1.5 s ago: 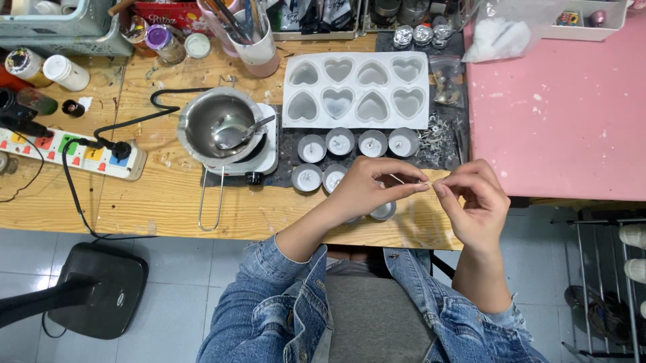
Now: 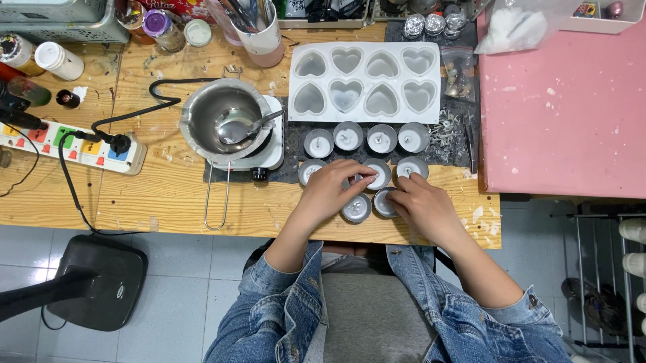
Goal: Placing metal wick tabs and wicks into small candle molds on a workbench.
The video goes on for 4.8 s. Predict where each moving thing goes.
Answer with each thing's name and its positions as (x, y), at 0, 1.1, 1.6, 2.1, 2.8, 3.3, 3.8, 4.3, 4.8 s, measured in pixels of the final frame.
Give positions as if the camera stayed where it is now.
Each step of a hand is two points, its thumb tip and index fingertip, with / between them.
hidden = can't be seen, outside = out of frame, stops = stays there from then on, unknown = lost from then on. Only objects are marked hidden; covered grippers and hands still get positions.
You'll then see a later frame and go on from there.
short white wick with metal tab: hidden hidden (462, 121) (464, 126) (430, 121) (408, 129) (406, 124) (407, 136) (406, 139)
left hand: (372, 182)/(373, 174) (431, 125)/(434, 124) (451, 124)/(452, 115) (443, 106)/(436, 111) (419, 127)/(421, 120) (402, 130)/(397, 126) (406, 132)/(399, 128) (406, 136)/(399, 135) (403, 137)/(400, 137)
right hand: (392, 208)/(390, 197) (447, 135)/(453, 122) (463, 129)/(465, 121) (465, 129)/(468, 123) (433, 126)/(434, 116) (414, 137)/(414, 131) (408, 132)/(417, 129) (408, 140)/(415, 133) (405, 141)/(412, 139)

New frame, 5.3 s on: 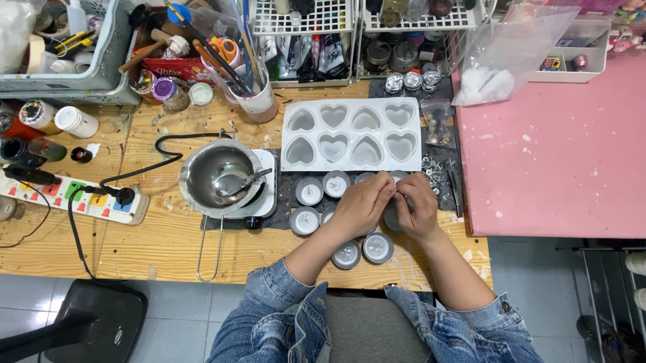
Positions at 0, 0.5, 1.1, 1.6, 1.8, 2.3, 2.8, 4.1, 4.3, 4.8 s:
short white wick with metal tab: (394, 194) (392, 198) (397, 218) stops
short white wick with metal tab: hidden hidden hidden (423, 181) (425, 175) (390, 186) (393, 180) (406, 154) (402, 150) (397, 148)
left hand: (393, 187)/(388, 189) (389, 191)/(387, 195) (378, 176)/(378, 183) (390, 188)/(385, 182) (392, 194)/(388, 184) (386, 193)/(386, 182) (389, 187)/(390, 178) (371, 166)/(373, 153) (357, 164)/(355, 162) (346, 175)/(343, 176)
right hand: (394, 190)/(398, 187) (392, 199)/(396, 200) (442, 171)/(447, 175) (423, 187)/(427, 178) (421, 184)/(429, 168) (396, 189)/(396, 184) (402, 182)/(402, 180) (413, 155)/(420, 151) (408, 149)/(414, 145) (402, 148)/(406, 143)

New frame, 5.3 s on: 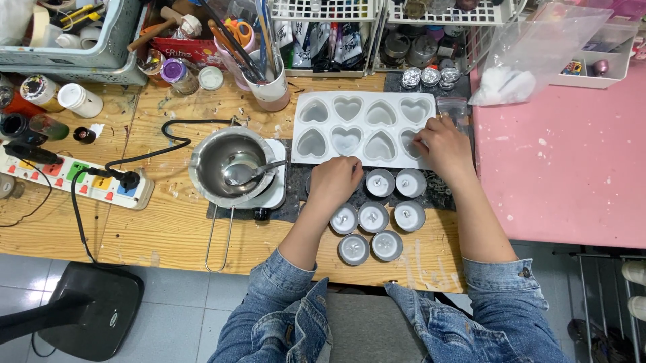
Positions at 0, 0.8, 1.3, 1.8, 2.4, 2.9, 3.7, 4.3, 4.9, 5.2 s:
short white wick with metal tab: hidden hidden (442, 189) (439, 188) (415, 186) (413, 177) (388, 168) (378, 148) (384, 136) (377, 147)
left hand: (360, 167)/(355, 170) (370, 166)/(371, 161) (430, 198)/(433, 188) (431, 197)/(437, 183) (405, 191)/(409, 185) (405, 184)/(407, 178) (383, 171)/(385, 164) (369, 153)/(375, 149) (364, 153)/(367, 148) (356, 173)/(358, 167)
right hand: (417, 146)/(421, 141) (461, 142)/(464, 134) (445, 194)/(455, 188) (440, 193)/(445, 184) (415, 191)/(421, 184) (425, 185)/(421, 174) (397, 172)/(391, 166) (385, 151)/(385, 147) (390, 135)/(393, 132) (381, 146)/(383, 142)

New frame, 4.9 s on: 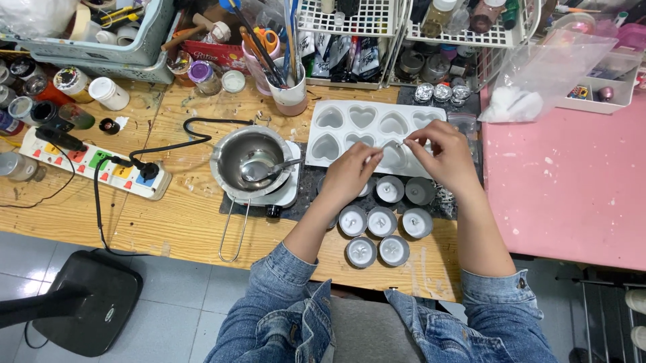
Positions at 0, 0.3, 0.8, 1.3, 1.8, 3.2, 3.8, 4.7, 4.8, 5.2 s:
short white wick with metal tab: (401, 144) (392, 155) (392, 156) (393, 155) (398, 160) stops
short white wick with metal tab: hidden hidden hidden hidden hidden (474, 193) (453, 201) (408, 180) (410, 180) (410, 186)
left hand: (381, 159)/(383, 155) (370, 179)/(372, 173) (370, 181)/(370, 176) (371, 180)/(370, 174) (390, 179)/(392, 171) (467, 202)/(475, 185) (441, 199)/(447, 195) (399, 185)/(404, 174) (401, 186)/(406, 175) (401, 189)/(403, 183)
right hand: (407, 143)/(409, 140) (395, 155)/(398, 150) (395, 157)/(396, 152) (396, 157)/(397, 151) (482, 160)/(487, 155) (476, 200)/(481, 188) (461, 208)/(472, 198) (472, 196)/(474, 188) (474, 193)/(475, 184) (416, 193)/(415, 183)

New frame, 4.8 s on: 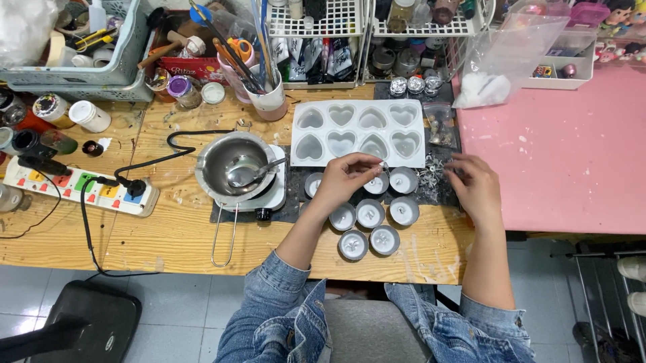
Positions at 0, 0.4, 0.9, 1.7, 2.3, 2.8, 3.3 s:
short white wick with metal tab: (384, 165) (383, 171) (380, 164) (381, 170) (376, 164) (341, 140) (341, 141)
left hand: (375, 172)/(379, 161) (376, 174)/(378, 169) (362, 158)/(370, 162) (373, 174)/(378, 174) (366, 188)/(367, 188) (370, 210)/(367, 202) (370, 209)/(363, 203)
right hand: (446, 173)/(447, 165) (390, 176)/(388, 167) (395, 168)/(394, 157) (384, 176)/(383, 169) (385, 168)/(385, 161) (344, 142)/(345, 138) (343, 142)/(344, 139)

